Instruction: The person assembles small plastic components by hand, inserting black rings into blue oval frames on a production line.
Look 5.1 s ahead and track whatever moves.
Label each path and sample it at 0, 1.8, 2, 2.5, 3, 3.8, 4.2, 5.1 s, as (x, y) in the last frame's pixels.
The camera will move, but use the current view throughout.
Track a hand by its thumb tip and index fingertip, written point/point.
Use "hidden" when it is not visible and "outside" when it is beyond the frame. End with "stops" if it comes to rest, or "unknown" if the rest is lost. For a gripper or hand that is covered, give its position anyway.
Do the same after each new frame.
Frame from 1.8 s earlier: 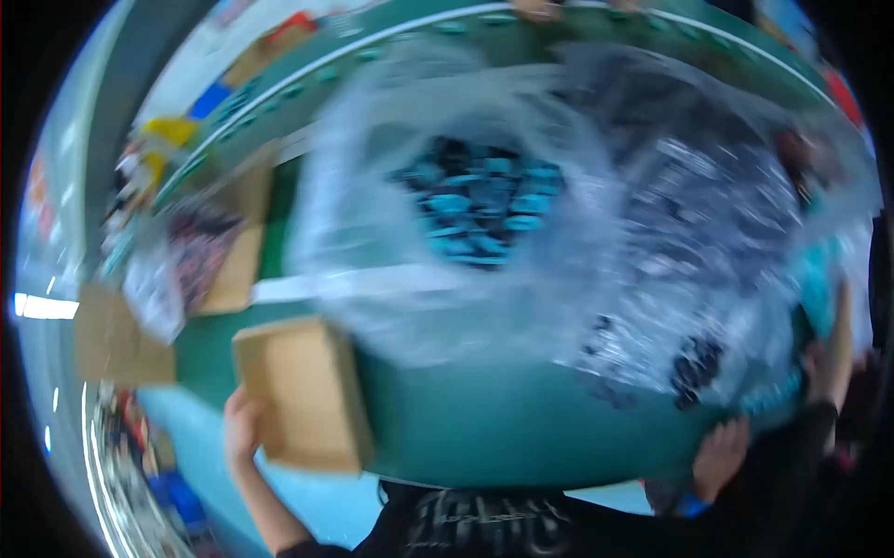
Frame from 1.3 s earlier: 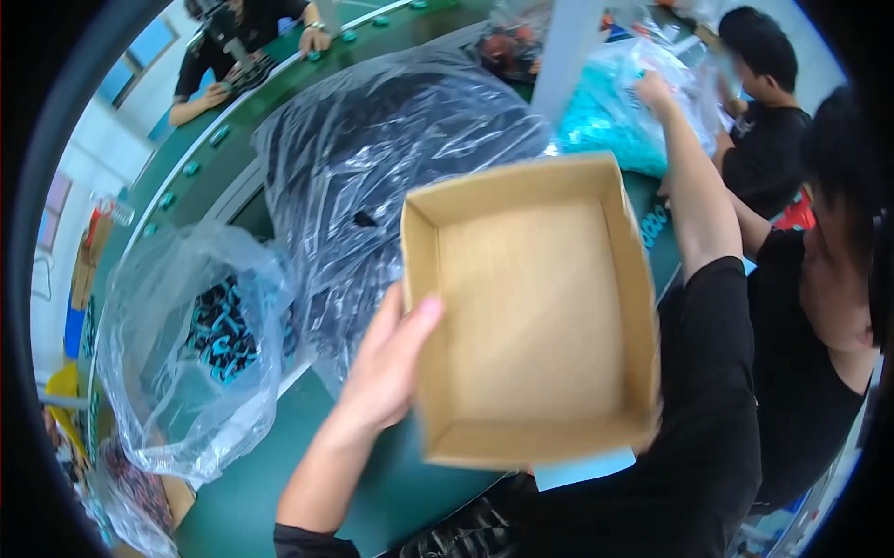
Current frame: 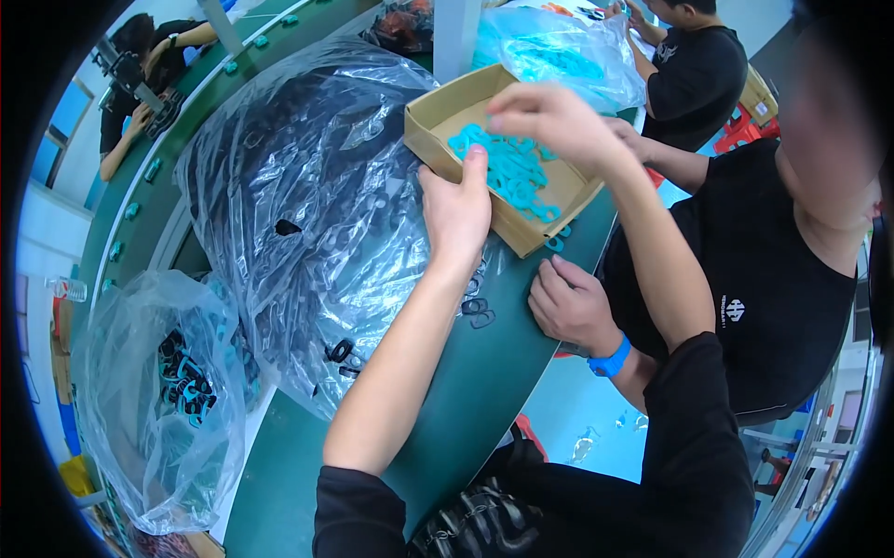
shallow cardboard box: (503, 160) (523, 160) (492, 153) (536, 146) (505, 168) (328, 521) (302, 533) (255, 530)
handful of blue oval frames: (506, 167) (524, 169) (502, 161) (542, 148) hidden hidden hidden hidden
handful of blue oval frames: hidden hidden (546, 70) (582, 16) (486, 145) hidden hidden hidden
left hand: (474, 146)/(439, 155) (505, 173)/(500, 191) (481, 165)/(485, 181) (523, 154)/(517, 170) (475, 183)/(484, 183) outside/(328, 524) outside/(350, 533) (311, 547)/(307, 533)
right hand: (501, 120)/(498, 105) (518, 54)/(517, 49) (520, 62)/(520, 63) (570, 22)/(568, 14) (472, 171)/(481, 130) (337, 519)/(308, 514) (322, 521)/(309, 519) (293, 502)/(267, 495)

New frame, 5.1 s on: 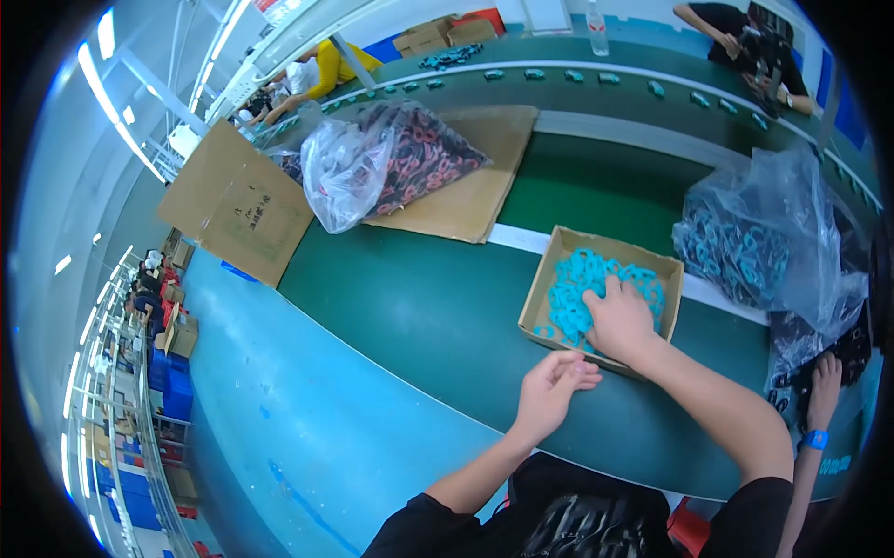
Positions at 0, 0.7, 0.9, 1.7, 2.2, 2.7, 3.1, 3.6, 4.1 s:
bunch of blue oval frames: (609, 290) (710, 342) (706, 370) (695, 367) stops
blue oval frame: hidden hidden hidden hidden (648, 408) (654, 427) (649, 435) (662, 445) hidden
black oval ring: hidden hidden hidden hidden (783, 425) (714, 434) (708, 432) (694, 439) (654, 448)
left hand: (578, 365)/(584, 357) (626, 365)/(616, 346) (620, 359)/(607, 346) (666, 401)/(683, 376) (639, 418)/(656, 409) (640, 434)/(661, 416) (638, 437)/(653, 434) (637, 454)/(661, 448) (639, 454)/(659, 436)
right hand: (592, 333)/(590, 302) (712, 334)/(705, 321) (709, 367)/(704, 356) (723, 386)/(730, 350) (759, 438)/(773, 425) (709, 450)/(718, 429) (705, 449)/(715, 428) (690, 452)/(700, 434) (653, 461)/(663, 443)

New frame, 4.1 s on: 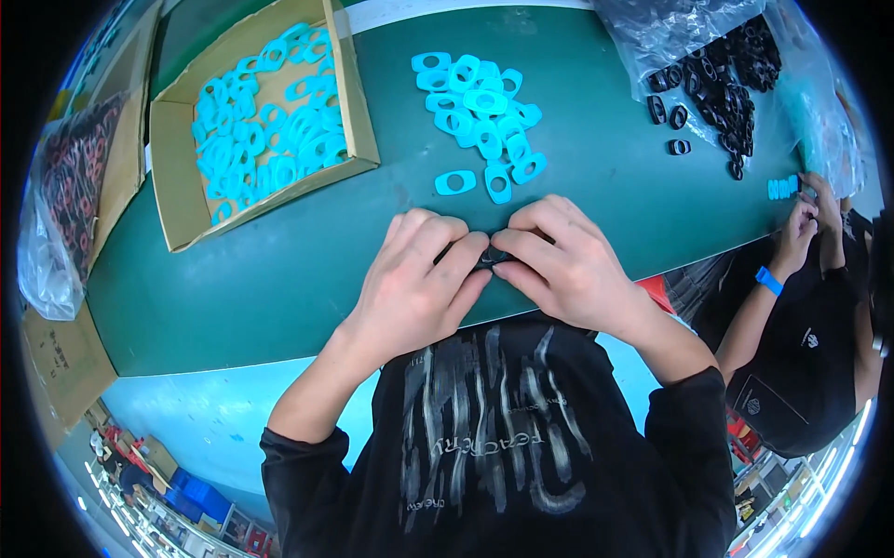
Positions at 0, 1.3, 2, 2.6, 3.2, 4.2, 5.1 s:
black oval ring: (492, 257) (384, 251) stops
blue oval frame: (454, 183) (504, 249) hidden hidden (490, 242) hidden hidden
black oval ring: (679, 146) (569, 218) (526, 231) (491, 243) (477, 247) (489, 241) (488, 244)
blue oval frame: (497, 183) (497, 183) (497, 183) (497, 183) (497, 183) (497, 183) (513, 231)
black oval ring: hidden hidden hidden (607, 154) (574, 188) hidden (525, 229)
left hand: (475, 274)/(484, 241) (480, 257)/(486, 241) (538, 250)/(550, 228) (475, 258)/(487, 230) (464, 262)/(469, 243) (472, 261)/(478, 237) (476, 260)/(475, 248)
right hand: (505, 273)/(498, 246) (571, 225)/(573, 209) (654, 136)/(666, 117) (618, 160)/(612, 143) (574, 204)/(568, 184) (581, 241)/(580, 197) (534, 246)/(523, 219)

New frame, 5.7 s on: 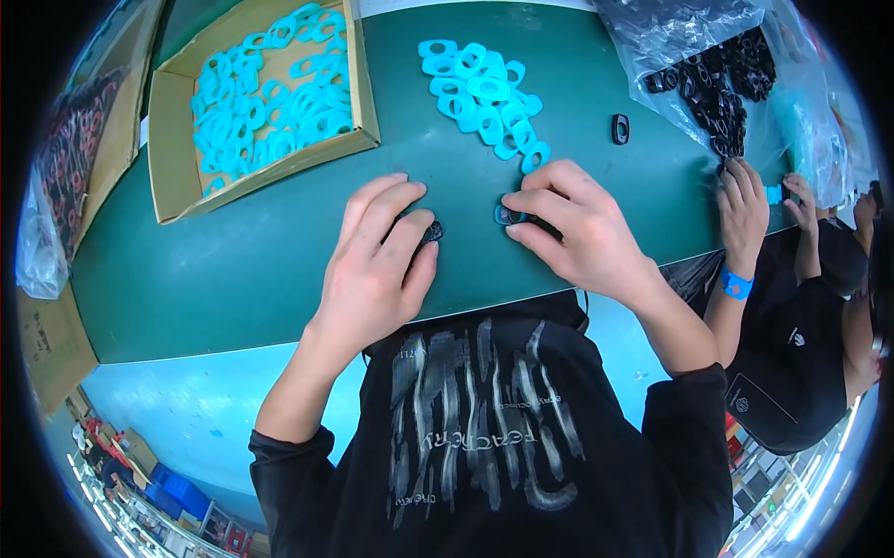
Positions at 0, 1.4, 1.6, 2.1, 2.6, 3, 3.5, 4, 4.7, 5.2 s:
black oval ring: (432, 232) (390, 223) (385, 222) (373, 219) stops
black oval ring: (513, 215) hidden hidden (354, 205) stops
black oval ring: (620, 128) (620, 128) (620, 128) (572, 179) (601, 179) (559, 199) (525, 219) (525, 237) (421, 222) (421, 222)
blue oval frame: hidden (535, 155) (515, 202) (515, 218) (515, 218) (515, 218) (512, 221) hidden hidden hidden
blue oval frame: hidden hidden (525, 180) (507, 201) (465, 186) (483, 189) (487, 185) (487, 185) (534, 226) (530, 226)
black oval ring: hidden hidden hidden hidden hidden hidden hidden (661, 79) (567, 213) (557, 223)
left hand: (423, 244)/(428, 219) (425, 236)/(435, 202) (449, 238)/(450, 195) (499, 240)/(515, 212) (444, 186)/(441, 179) (460, 202)/(472, 176) (453, 205)/(457, 178) (475, 250)/(502, 223) (514, 241)/(526, 223) (511, 248)/(525, 217)
right hand: (516, 232)/(509, 205) (535, 180)/(553, 153) (528, 203)/(544, 191) (586, 171)/(582, 153) (599, 198)/(595, 167) (564, 212)/(561, 179) (530, 239)/(524, 208) (644, 91)/(657, 77) (574, 228)/(584, 207) (562, 243)/(567, 209)

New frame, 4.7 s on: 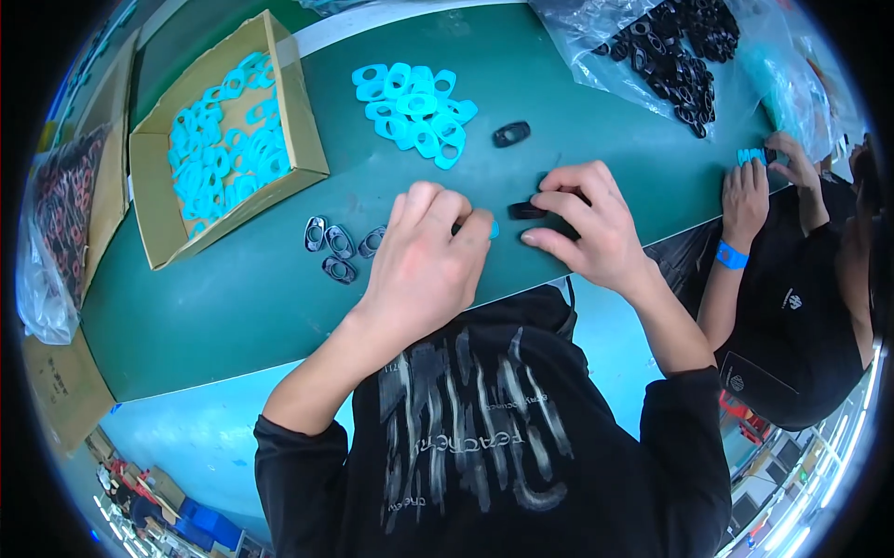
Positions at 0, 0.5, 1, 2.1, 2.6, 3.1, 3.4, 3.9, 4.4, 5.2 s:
blue oval frame: (490, 229) (487, 229) (443, 232) (433, 238) hidden hidden hidden hidden hidden hidden
black oval ring: (527, 211) (516, 222) (472, 226) (440, 235) (426, 241) (439, 238) (432, 232) (439, 230) (363, 224) (363, 224)
black oval ring: (511, 134) (511, 134) (511, 134) (511, 134) (511, 134) (511, 134) (491, 133) (468, 141) (488, 222) (477, 232)
blue oval frame: hidden hidden hidden hidden hidden (451, 155) (451, 155) (452, 157) (489, 209) hidden
left hand: (475, 246)/(483, 226) (474, 254)/(481, 221) (391, 249)/(391, 219) (387, 255)/(381, 220) (420, 263)/(415, 227) (433, 261)/(430, 234) (428, 252)/(421, 230) (431, 248)/(425, 231) (470, 237)/(470, 196) (471, 258)/(472, 222)
right hand: (539, 225)/(544, 202) (527, 242)/(525, 207) (486, 241)/(483, 212) (462, 248)/(445, 220) (454, 255)/(438, 229) (511, 126)/(497, 89) (511, 146)/(501, 117) (471, 151)/(448, 112) (497, 222)/(484, 193) (515, 230)/(499, 208)

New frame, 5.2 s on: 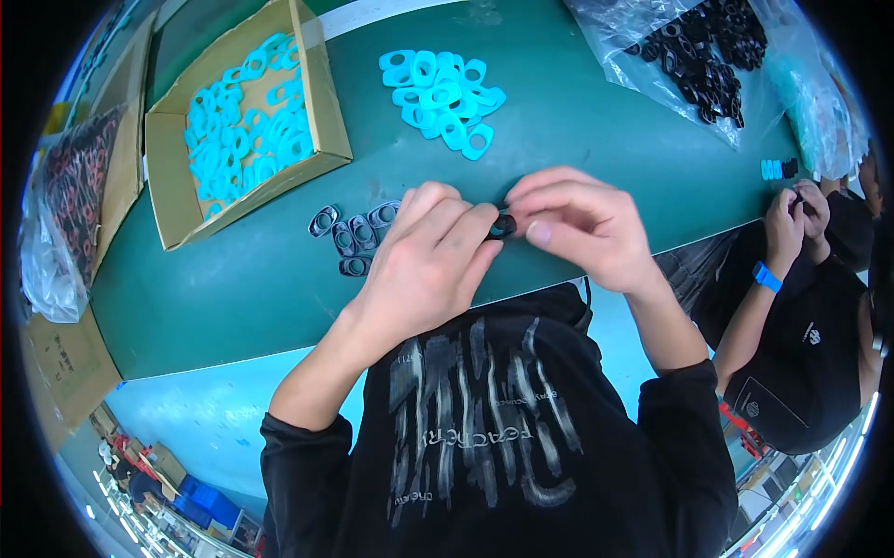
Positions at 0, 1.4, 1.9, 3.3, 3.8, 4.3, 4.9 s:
black oval ring: (500, 226) (517, 224) (460, 227) hidden hidden hidden hidden
handful of black oval rings: hidden (608, 126) (626, 114) stops
black oval ring: hidden (572, 150) (570, 141) (555, 202) (510, 203) (510, 200) hidden
left hand: (492, 252)/(495, 216) (505, 247)/(497, 242) (436, 246)/(439, 238) (495, 201)/(499, 194) (430, 242)/(439, 209) (401, 248)/(407, 219) (446, 181)/(434, 148)
right hand: (538, 226)/(523, 203) (605, 114)/(616, 88) (564, 165)/(580, 132) (563, 219)/(552, 191) (517, 220)/(511, 194) (520, 218)/(520, 190) (542, 155)/(539, 119)

